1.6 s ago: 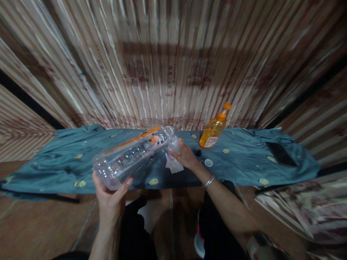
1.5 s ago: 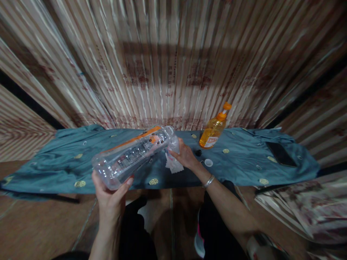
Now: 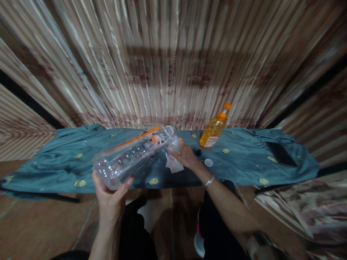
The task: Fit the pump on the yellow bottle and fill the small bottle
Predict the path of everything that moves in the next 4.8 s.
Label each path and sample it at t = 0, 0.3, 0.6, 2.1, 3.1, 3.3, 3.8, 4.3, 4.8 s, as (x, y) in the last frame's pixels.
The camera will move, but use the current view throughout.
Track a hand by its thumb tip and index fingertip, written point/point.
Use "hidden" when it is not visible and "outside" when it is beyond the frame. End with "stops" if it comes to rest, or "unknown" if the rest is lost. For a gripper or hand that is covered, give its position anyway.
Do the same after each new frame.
large clear bottle with orange label: (133, 155) (133, 155) (133, 155) (131, 151) (134, 145) (133, 145) (132, 150) (130, 153) (130, 154)
left hand: (134, 175)/(108, 159) (134, 175)/(108, 158) (134, 175)/(109, 158) (123, 170)/(114, 166) (121, 159)/(111, 147) (121, 159)/(111, 147) (121, 165)/(108, 151) (120, 168)/(107, 155) (121, 170)/(106, 155)

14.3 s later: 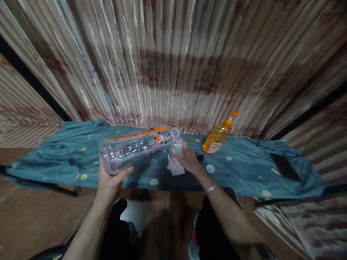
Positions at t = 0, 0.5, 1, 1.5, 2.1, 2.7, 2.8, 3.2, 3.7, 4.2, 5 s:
left hand: (134, 167)/(115, 145) (134, 167)/(114, 144) (134, 165)/(116, 146) (130, 165)/(116, 145) (128, 161)/(118, 146) (126, 162)/(117, 149) (128, 161)/(118, 148) (129, 162)/(117, 148) (126, 163)/(117, 151) (127, 163)/(118, 153) (127, 162)/(119, 149)

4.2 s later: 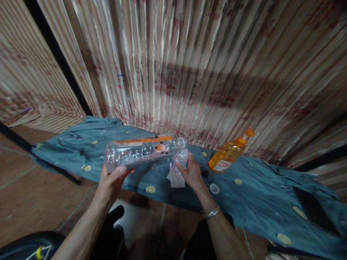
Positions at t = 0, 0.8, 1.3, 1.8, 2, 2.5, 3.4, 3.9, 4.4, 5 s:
left hand: (127, 164)/(122, 152) (127, 162)/(124, 147) (128, 163)/(122, 147) (133, 166)/(121, 148) (133, 165)/(120, 145) (134, 164)/(118, 143) stops

